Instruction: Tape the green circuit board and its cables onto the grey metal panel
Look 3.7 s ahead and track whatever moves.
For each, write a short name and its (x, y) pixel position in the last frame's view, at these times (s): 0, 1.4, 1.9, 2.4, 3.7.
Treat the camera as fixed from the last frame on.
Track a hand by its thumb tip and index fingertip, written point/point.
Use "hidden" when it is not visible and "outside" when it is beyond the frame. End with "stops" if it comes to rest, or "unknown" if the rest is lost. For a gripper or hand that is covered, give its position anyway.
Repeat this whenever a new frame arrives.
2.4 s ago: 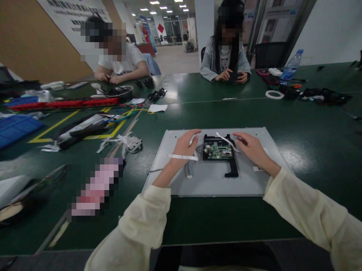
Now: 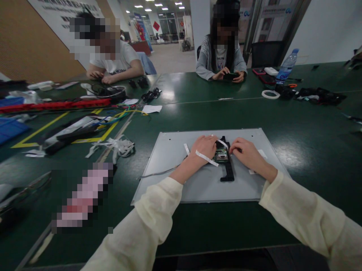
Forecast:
white tape strip: (207, 158) hidden (182, 147) (180, 145) (223, 153)
right hand: (235, 150)/(231, 154) (227, 159)/(219, 158) (227, 160)/(219, 158) (227, 159)/(219, 158) (234, 153)/(237, 158)

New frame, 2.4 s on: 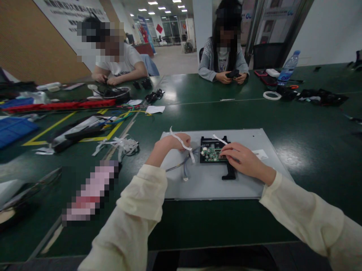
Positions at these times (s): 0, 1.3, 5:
white tape strip: (183, 144) (224, 152) (232, 166)
left hand: (187, 147)/(186, 149) (229, 137)/(228, 154) (223, 167)/(222, 169)
right hand: (228, 158)/(221, 156) (235, 152)/(238, 157) (238, 164)/(243, 167)

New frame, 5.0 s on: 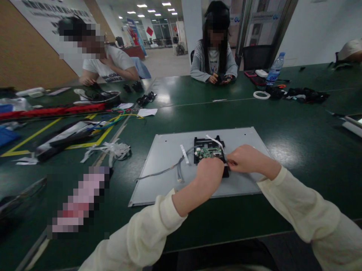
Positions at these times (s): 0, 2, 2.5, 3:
left hand: (217, 167)/(216, 169) (217, 165)/(215, 169) (207, 169)/(206, 173) (238, 255)/(228, 257)
right hand: (232, 163)/(236, 165) (229, 155)/(232, 158) (226, 157)/(227, 159) (210, 203)/(196, 188)

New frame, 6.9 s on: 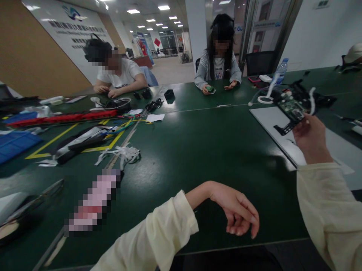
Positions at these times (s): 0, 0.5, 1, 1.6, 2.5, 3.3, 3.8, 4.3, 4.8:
green circuit board on black bracket with cables: (292, 107) (234, 141) (227, 151) (226, 152) (228, 146) (228, 149) (228, 153) stops
white tape strip: (273, 85) (209, 138) (200, 152) (200, 150) (210, 162) (212, 155) (212, 157) (213, 156) (215, 158)
left hand: (258, 227)/(256, 238) (204, 138)/(203, 136) (198, 146)/(203, 146) (196, 144)/(200, 143) (207, 163)/(215, 159) (214, 159)/(219, 155) (211, 155)/(213, 148) (213, 155)/(216, 150) (211, 156)/(214, 155)
right hand: (294, 117)/(298, 119) (247, 138)/(245, 135) (238, 146)/(235, 142) (235, 147)/(233, 145) (239, 142)/(238, 139) (237, 144)/(236, 143) (241, 143)/(241, 136) (219, 166)/(216, 168) (225, 168)/(218, 165)

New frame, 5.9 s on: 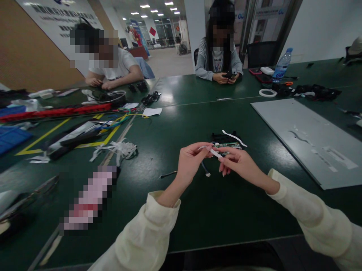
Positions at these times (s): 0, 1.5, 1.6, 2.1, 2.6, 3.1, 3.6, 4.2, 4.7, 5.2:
white tape strip: (300, 138) hidden hidden (299, 137) (275, 140) (212, 148) (189, 165) (240, 136) (203, 157) (208, 160)
white tape strip: (215, 153) (190, 171) (191, 170) (190, 169) (190, 168) (191, 170) (192, 171) (194, 176) (189, 175) (188, 174)
left hand: (212, 148)/(213, 145) (206, 147)/(210, 147) (208, 150)/(212, 149) (211, 154)/(215, 156) (211, 155)/(216, 157) (210, 153)/(214, 154) (209, 153)/(212, 154) (213, 154)/(216, 149) (214, 151)/(211, 167) (209, 146)/(219, 148)
right hand: (220, 161)/(214, 151) (198, 171)/(202, 174) (219, 151)/(219, 154) (301, 134)/(304, 135) unknown

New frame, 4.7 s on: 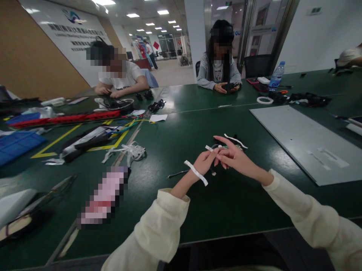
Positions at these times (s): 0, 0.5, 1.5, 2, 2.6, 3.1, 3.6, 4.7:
grey metal panel: (301, 139) (301, 139) (301, 139) (301, 139) (301, 139) (303, 138) (297, 139) (246, 154)
green circuit board on black bracket with cables: (230, 150) (230, 150) (228, 150) (222, 153) (220, 158) (221, 158) hidden (207, 144)
white tape strip: (212, 149) (215, 153) (190, 143) (194, 140) (199, 142) (199, 141) hidden (181, 132)
white tape strip: (196, 172) (196, 170) (181, 158) (185, 160) (188, 162) (188, 161) hidden (171, 155)
left hand: (218, 150)/(216, 165) (214, 145)/(222, 148) (200, 144)/(201, 144) (202, 143)/(204, 146) (210, 148)/(209, 149) (209, 147)/(208, 149) unknown
right hand: (219, 158)/(215, 137) (222, 155)/(217, 140) (230, 152)/(232, 132) (226, 155)/(232, 131) (245, 136)/(248, 121) (273, 134)/(283, 133) (264, 140)/(272, 134) (241, 177)/(232, 162)

